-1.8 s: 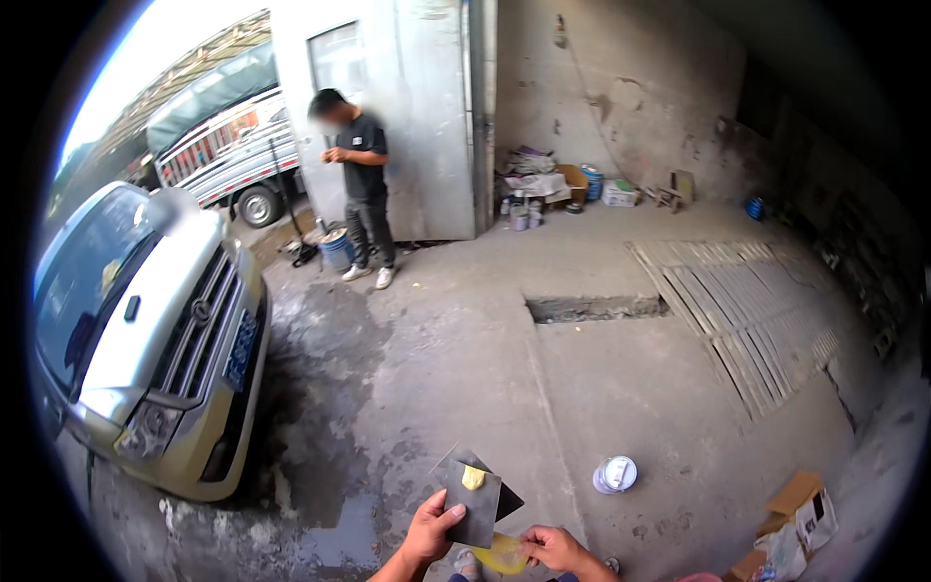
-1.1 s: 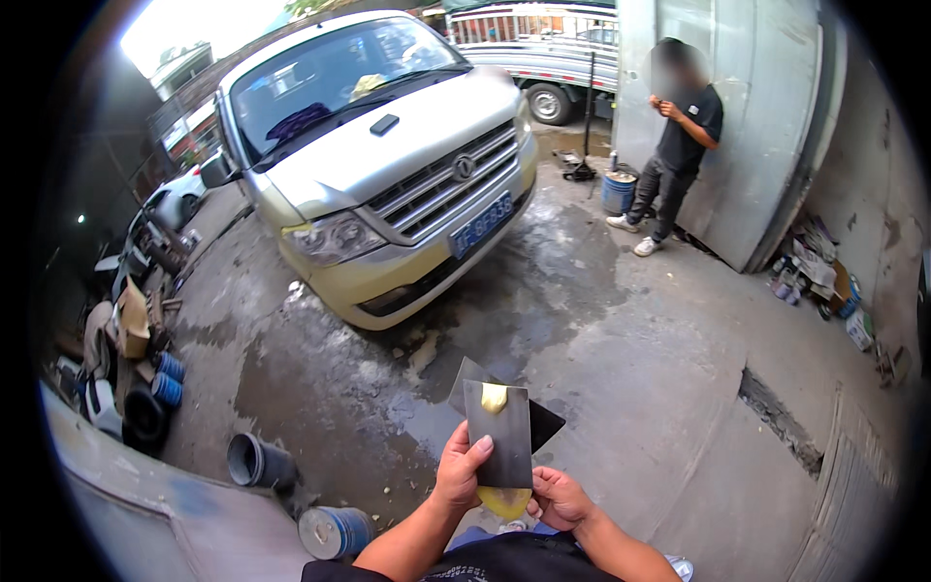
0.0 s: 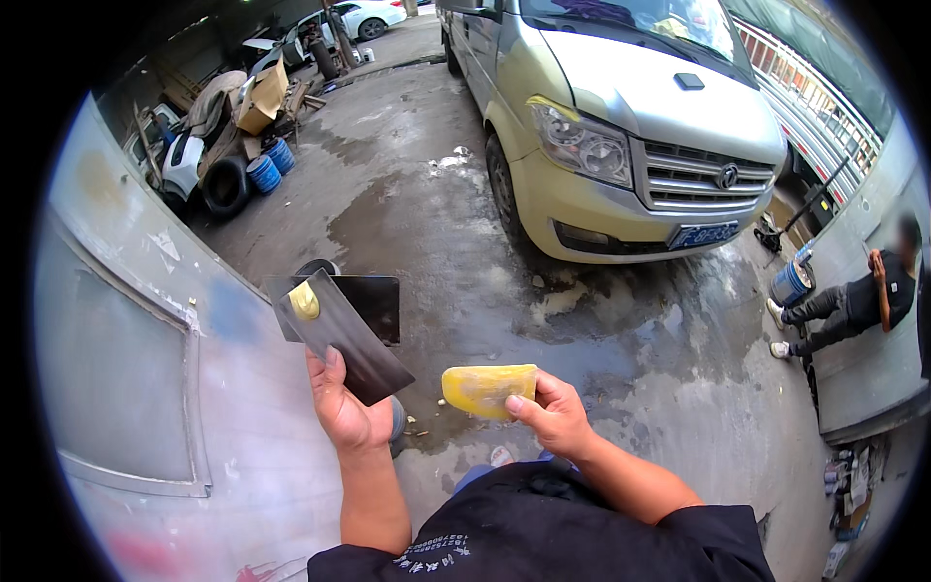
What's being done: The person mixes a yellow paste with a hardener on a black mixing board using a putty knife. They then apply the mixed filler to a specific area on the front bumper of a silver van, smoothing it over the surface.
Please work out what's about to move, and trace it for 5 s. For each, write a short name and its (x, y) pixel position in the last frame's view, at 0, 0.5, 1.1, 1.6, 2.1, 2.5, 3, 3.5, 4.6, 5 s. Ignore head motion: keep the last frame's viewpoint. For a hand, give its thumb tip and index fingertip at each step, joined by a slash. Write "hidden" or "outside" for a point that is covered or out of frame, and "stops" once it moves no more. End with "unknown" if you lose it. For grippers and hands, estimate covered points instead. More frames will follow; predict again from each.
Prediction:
dark metal mixing plates: (343, 330) (352, 278) (471, 163) (458, 125) (420, 110) (462, 106) (515, 72) (537, 50) stops
yellow plastic spreader: (489, 390) (437, 352) (509, 233) (497, 180) (478, 124) (483, 98) (565, 100) (608, 91) (596, 86) (604, 83)
left hand: (337, 355)/(327, 322) (353, 296)/(343, 274) (464, 169)/(461, 159) (452, 130)/(449, 120) (416, 116)/(421, 108) (456, 115)/(464, 106) (510, 84)/(514, 71) (522, 57)/(532, 45) stops
right hand: (510, 401)/(500, 384) (448, 359)/(445, 346) (518, 221)/(511, 221) (504, 170)/(503, 171) (476, 129)/(480, 119) (484, 110)/(479, 95) (564, 106)/(565, 96) (610, 96)/(612, 90) (602, 92)/(603, 86) (607, 89)/(608, 84)

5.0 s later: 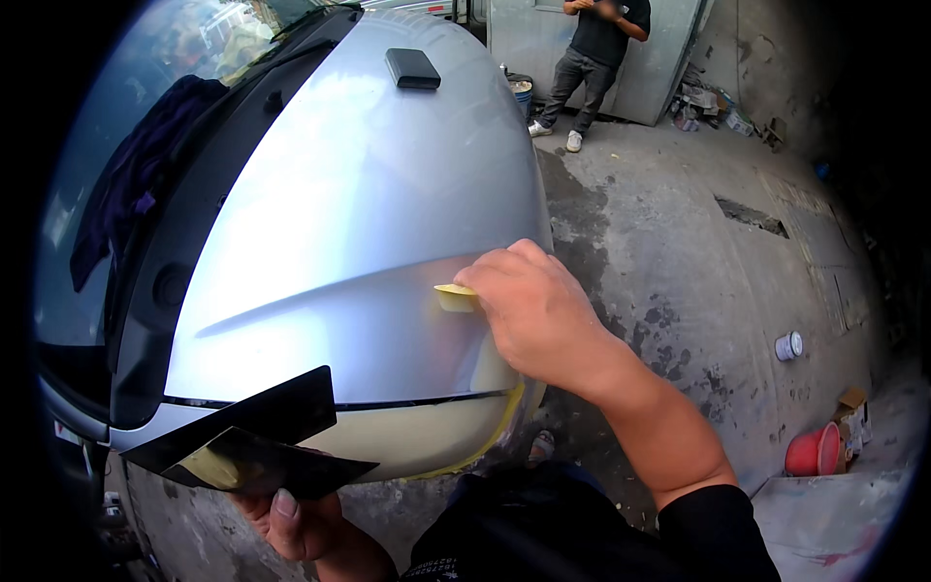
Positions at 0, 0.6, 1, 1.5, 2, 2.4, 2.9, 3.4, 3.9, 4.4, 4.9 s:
dark metal mixing plates: (259, 444) (258, 439) (258, 440) (255, 427) (258, 430) (258, 429) (304, 403) (408, 399) (283, 399) (265, 391) (264, 394)
yellow plastic spreader: (460, 291) (483, 290) (481, 331) (538, 309) (501, 320) (474, 379) (579, 371) (522, 395) (557, 324) (533, 290) (529, 296)
left hand: (282, 505)/(225, 455) (283, 507)/(226, 451) (287, 511)/(230, 457) (285, 499)/(226, 445) (284, 502)/(224, 448) (282, 505)/(223, 450) (322, 474)/(280, 400) (433, 473)/(400, 390) (326, 479)/(271, 410) (287, 464)/(243, 402) (290, 467)/(239, 405)
right hand: (496, 297)/(471, 281) (517, 300)/(492, 284) (519, 321)/(492, 312) (558, 319)/(539, 300) (530, 330)/(507, 315) (512, 398)/(487, 379) (596, 384)/(581, 360) (540, 432)/(517, 420) (572, 339)/(552, 317) (550, 303)/(529, 285) (549, 310)/(524, 293)

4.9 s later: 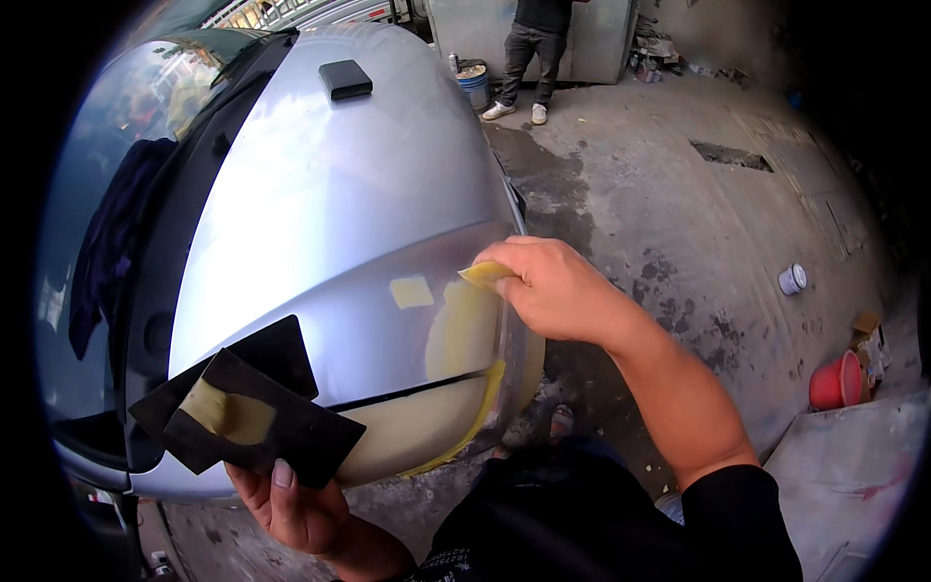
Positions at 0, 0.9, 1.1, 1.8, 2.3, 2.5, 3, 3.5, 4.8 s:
dark metal mixing plates: (250, 410) (250, 405) (252, 407) (253, 406) (252, 406) (253, 404) (254, 401) (392, 377) (274, 430)
yellow plastic spreader: (487, 272) (443, 386) (484, 340) (497, 308) (497, 294) (478, 286) (486, 386) (564, 384) (450, 314)
left hand: (283, 475)/(230, 424) (279, 474)/(230, 422) (281, 474)/(230, 422) (279, 475)/(230, 424) (276, 475)/(228, 422) (279, 478)/(229, 423) (277, 473)/(228, 418) (402, 448)/(360, 365) (294, 494)/(246, 432)
right hand: (510, 282)/(482, 270) (495, 398)/(457, 384) (524, 348)/(491, 332) (524, 302)/(497, 294) (523, 296)/(497, 288) (509, 292)/(481, 282) (519, 394)/(492, 377) (570, 408)/(574, 352) (487, 321)/(456, 306)

